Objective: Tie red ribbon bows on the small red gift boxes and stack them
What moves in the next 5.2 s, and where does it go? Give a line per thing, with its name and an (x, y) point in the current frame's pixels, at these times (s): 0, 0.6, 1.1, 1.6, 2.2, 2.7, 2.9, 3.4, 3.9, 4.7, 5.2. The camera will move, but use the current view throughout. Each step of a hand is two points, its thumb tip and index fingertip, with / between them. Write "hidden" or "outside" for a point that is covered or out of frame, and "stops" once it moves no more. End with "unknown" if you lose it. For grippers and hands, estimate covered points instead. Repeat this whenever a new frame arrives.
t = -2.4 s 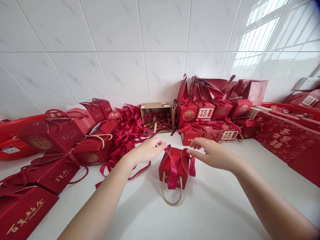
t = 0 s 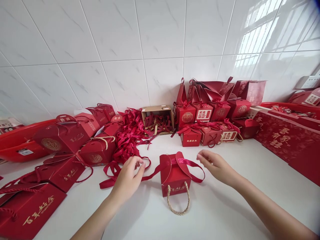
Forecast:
red satin ribbon: (175, 161) (174, 160) (174, 160) (175, 162) (174, 163) (177, 163) (177, 163) (178, 163) (176, 133) (176, 159) (176, 163)
left hand: (148, 165)/(147, 171) (144, 164)/(146, 157) (129, 158)/(130, 163) (141, 127)/(140, 126) (151, 117)/(149, 122) (158, 106)/(160, 109) (161, 106)/(162, 111) (174, 112)/(174, 119) (175, 130)/(174, 125) (127, 160)/(138, 157) (164, 164)/(160, 163)
right hand: (196, 158)/(199, 166) (205, 153)/(205, 146) (209, 150)/(208, 154) (204, 124)/(199, 129) (200, 113)/(201, 125) (200, 105)/(196, 117) (201, 105)/(195, 115) (189, 107)/(187, 117) (183, 128)/(177, 131) (222, 155)/(229, 162) (189, 159)/(188, 156)

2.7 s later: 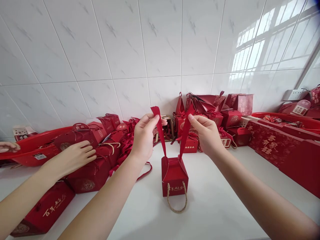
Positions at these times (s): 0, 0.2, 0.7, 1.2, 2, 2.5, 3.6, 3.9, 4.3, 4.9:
small red gift box with gold rope handles: (174, 177) (174, 177) (174, 177) (174, 177) (174, 177) (174, 177) (178, 177) (179, 185) (179, 187) (178, 188)
red satin ribbon: (173, 159) (173, 159) (174, 159) (173, 136) (174, 161) (174, 165) (176, 168) (176, 166) (177, 167) (175, 170)
left hand: (159, 116)/(161, 118) (161, 117)/(162, 120) (171, 121)/(171, 126) (172, 135)/(171, 130) (132, 161)/(142, 159) (164, 165)/(161, 164) (166, 172)/(167, 178) (171, 167)/(178, 170) (170, 171)/(180, 172) (175, 178)/(177, 177)
right hand: (190, 116)/(188, 124) (190, 116)/(187, 123) (181, 117)/(182, 124) (177, 132)/(173, 135) (215, 158)/(220, 164) (186, 161)/(185, 159) (187, 160)/(188, 166) (176, 166)/(177, 171) (178, 172)/(181, 175) (178, 179)/(183, 178)

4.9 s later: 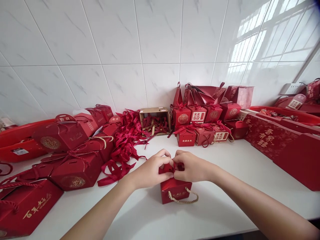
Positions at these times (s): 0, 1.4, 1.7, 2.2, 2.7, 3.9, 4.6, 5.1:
small red gift box with gold rope handles: (175, 184) (175, 182) (174, 183) (176, 179) (175, 180) (188, 122) stops
red satin ribbon: (173, 166) (174, 170) (173, 170) (175, 166) (174, 166) (192, 112) stops
red satin ribbon: (122, 174) (122, 174) (122, 174) (122, 174) (122, 174) (122, 174) (135, 159) (146, 158)
left hand: (172, 174)/(174, 173) (168, 171)/(158, 174) (169, 172)/(156, 172) (170, 170)/(159, 176) (167, 163)/(157, 175) (153, 162)/(147, 146) (139, 159)/(137, 146) (148, 162)/(151, 163)
right hand: (175, 176)/(180, 174) (187, 171)/(192, 172) (187, 171)/(193, 173) (186, 162)/(188, 163) (186, 163)/(188, 166) (185, 126)/(199, 111) (183, 144)/(188, 132) (171, 158)/(168, 166)

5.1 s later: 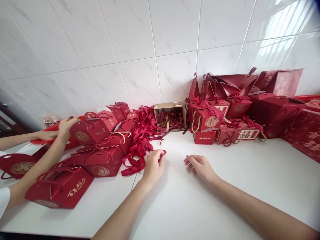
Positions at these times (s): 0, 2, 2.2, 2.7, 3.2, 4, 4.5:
small red gift box with red rope handles: (60, 187) hidden (170, 186) (173, 185) (178, 186) (181, 192) (180, 194)
red satin ribbon: (162, 154) (241, 179) (236, 179) (215, 173) (239, 182) (199, 176) (246, 191)
right hand: (188, 156)/(184, 163) (235, 152)/(237, 159) (225, 164)/(223, 167) (218, 176)/(220, 176) (201, 170)/(198, 175) (204, 174)/(198, 180) (195, 179)/(192, 185)

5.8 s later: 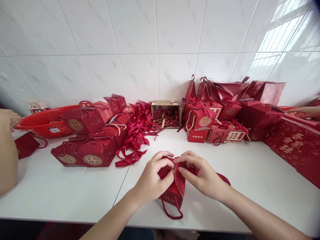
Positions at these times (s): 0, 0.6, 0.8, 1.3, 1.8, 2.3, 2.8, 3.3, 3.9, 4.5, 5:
small red gift box with red rope handles: (173, 183) (171, 181) (170, 180) (171, 188) (172, 189) (174, 190) (175, 191) (175, 191) (178, 190) (179, 183) (177, 182)
red satin ribbon: (223, 179) (203, 175) (226, 159) (160, 167) (178, 179) (175, 186) (176, 185) (175, 185) (178, 184) (160, 168) (185, 171)
left hand: (171, 171)/(175, 172) (164, 170)/(165, 159) (156, 171)/(156, 162) (151, 171)/(148, 161) (153, 174)/(149, 162) (154, 175)/(151, 163) (151, 168)/(153, 164) (156, 165)/(156, 170) (156, 165)/(157, 174) (129, 167)/(130, 166) (167, 172)/(162, 170)
right hand: (181, 168)/(174, 166) (191, 151)/(189, 157) (274, 127)/(265, 135) (164, 164)/(164, 171) (165, 163)/(169, 170) (159, 169)/(162, 174) (159, 166)/(162, 173) (159, 166)/(161, 173) (162, 164)/(164, 171) (197, 174)/(197, 175) (194, 172)/(194, 173)

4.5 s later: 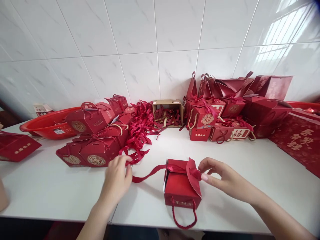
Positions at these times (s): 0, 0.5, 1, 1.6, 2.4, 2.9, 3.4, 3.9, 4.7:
small red gift box with red rope handles: (182, 183) (180, 181) (182, 182) (182, 183) (182, 184) (182, 185) (184, 190) (182, 205) (177, 200)
red satin ribbon: (162, 167) (188, 170) (181, 170) (179, 175) (177, 170) (179, 168) (182, 173) (180, 176) (177, 137)
left hand: (131, 167)/(132, 165) (169, 171)/(164, 169) (167, 170)/(162, 173) (153, 180)/(157, 189) (141, 170)/(143, 166) (124, 156)/(126, 149) (126, 146)/(124, 137) (169, 105)/(177, 109) (170, 131)/(171, 122)
right hand: (200, 173)/(200, 174) (197, 171)/(197, 172) (202, 171)/(196, 170) (210, 174)/(197, 174) (212, 169)/(204, 160) (233, 152)/(231, 159) (244, 132)/(239, 133) (207, 104)/(200, 113) (189, 132)/(177, 135)

